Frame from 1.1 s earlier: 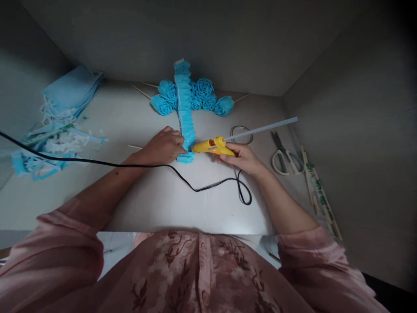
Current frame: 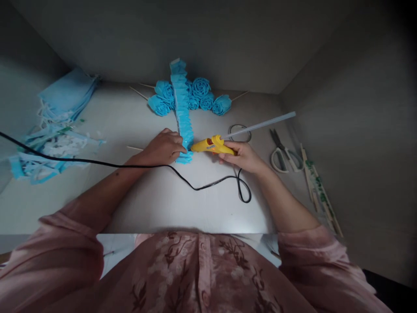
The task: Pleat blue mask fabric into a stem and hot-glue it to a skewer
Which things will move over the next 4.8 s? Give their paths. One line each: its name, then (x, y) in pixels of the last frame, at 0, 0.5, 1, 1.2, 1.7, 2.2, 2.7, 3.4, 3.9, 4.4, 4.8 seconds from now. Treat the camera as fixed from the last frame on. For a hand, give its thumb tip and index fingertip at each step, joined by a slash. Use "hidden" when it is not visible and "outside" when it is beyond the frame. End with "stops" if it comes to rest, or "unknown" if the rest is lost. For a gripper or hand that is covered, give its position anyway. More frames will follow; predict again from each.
yellow hot glue gun: (214, 145) (212, 145) (210, 146) (210, 146) (209, 146) (209, 146) (220, 135) stops
wooden skewer: (139, 149) (138, 149) (131, 148) (132, 148) (134, 149) (134, 148) (134, 148) (170, 157) (164, 152) stops
left hand: (178, 151)/(185, 155) (178, 151)/(184, 156) (174, 144)/(180, 151) (171, 146)/(177, 151) (172, 146)/(180, 149) (169, 147)/(178, 149) (168, 147)/(177, 150) (168, 154)/(166, 153) (159, 151)/(159, 153) (159, 153)/(162, 154) (158, 153)/(160, 157)
right hand: (217, 155)/(212, 151) (215, 156)/(210, 151) (214, 157)/(209, 153) (214, 157)/(209, 153) (213, 157)/(208, 153) (213, 157)/(209, 153) (223, 147)/(217, 143) (230, 148)/(221, 147) (225, 148)/(219, 144) stops

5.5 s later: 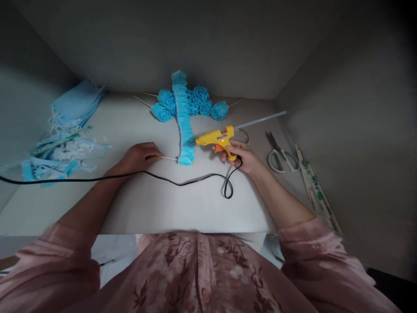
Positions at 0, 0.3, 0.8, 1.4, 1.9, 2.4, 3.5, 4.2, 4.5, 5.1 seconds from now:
yellow hot glue gun: (219, 138) (212, 147) (211, 149) (210, 149) (210, 149) (211, 146) (218, 137) (219, 135) (221, 135) (216, 141)
right hand: (225, 147)/(216, 147) (218, 155)/(211, 154) (216, 157)/(210, 156) (215, 157)/(209, 156) (214, 158)/(208, 156) (216, 156)/(211, 154) (222, 147)/(215, 146) (224, 145)/(217, 143) (225, 145)/(218, 143) (220, 152)/(214, 149)

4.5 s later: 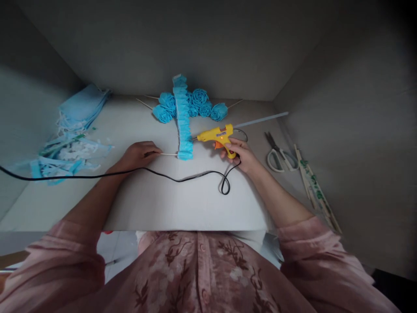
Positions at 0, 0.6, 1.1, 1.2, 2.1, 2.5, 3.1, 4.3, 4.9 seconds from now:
yellow hot glue gun: (220, 136) (215, 141) (212, 143) (212, 144) (209, 145) (211, 143) (216, 137) (212, 144) (209, 147)
right hand: (223, 145)/(217, 143) (218, 151)/(214, 149) (215, 153)/(210, 150) (215, 153)/(210, 151) (213, 154)/(208, 152) (214, 152)/(209, 150) (216, 150)/(213, 145) (212, 154)/(212, 150) (211, 157)/(208, 154)

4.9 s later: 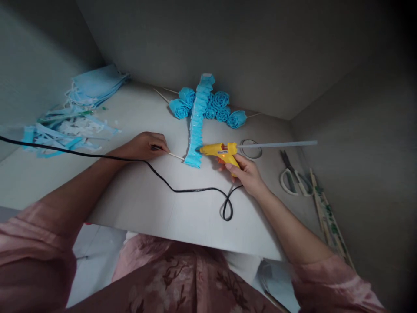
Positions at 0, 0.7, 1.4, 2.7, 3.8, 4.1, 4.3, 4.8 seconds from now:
yellow hot glue gun: (223, 152) (224, 150) (222, 152) (221, 148) (232, 141) (230, 143) (226, 147) (224, 148)
pleated blue fabric strip: (197, 120) (197, 120) (197, 119) (197, 119) (197, 120) (198, 131) stops
right hand: (224, 163)/(219, 159) (225, 162)/(220, 157) (224, 163)/(220, 159) (223, 161)/(220, 153) (232, 157)/(227, 146) (230, 159)/(225, 150) (227, 160)/(225, 152) (225, 162)/(222, 159)

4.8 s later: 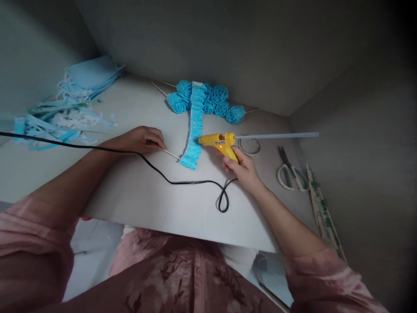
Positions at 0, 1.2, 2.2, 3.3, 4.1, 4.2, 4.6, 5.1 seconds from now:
yellow hot glue gun: (222, 143) (223, 140) (224, 139) (222, 142) (222, 145) (221, 146) (231, 141) (229, 139)
right hand: (223, 156)/(220, 154) (224, 153)/(222, 153) (226, 153)/(222, 149) (227, 156)/(221, 154) (229, 157)/(225, 158) (228, 158)/(224, 159) (238, 150)/(232, 155) (244, 142)/(232, 152)

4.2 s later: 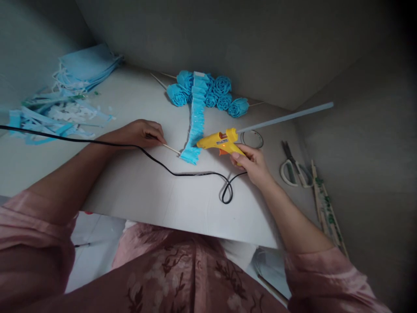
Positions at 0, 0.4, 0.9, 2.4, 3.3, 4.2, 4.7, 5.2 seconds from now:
yellow hot glue gun: (223, 141) (234, 135) (232, 133) (239, 127) (235, 129) (244, 125) (226, 141) (227, 139)
right hand: (230, 153)/(226, 154) (241, 144)/(235, 149) (248, 136)/(235, 146) (257, 130)/(244, 145) (242, 143)/(237, 145) (247, 141)/(240, 145) (230, 152)/(226, 152) (231, 150)/(227, 150)

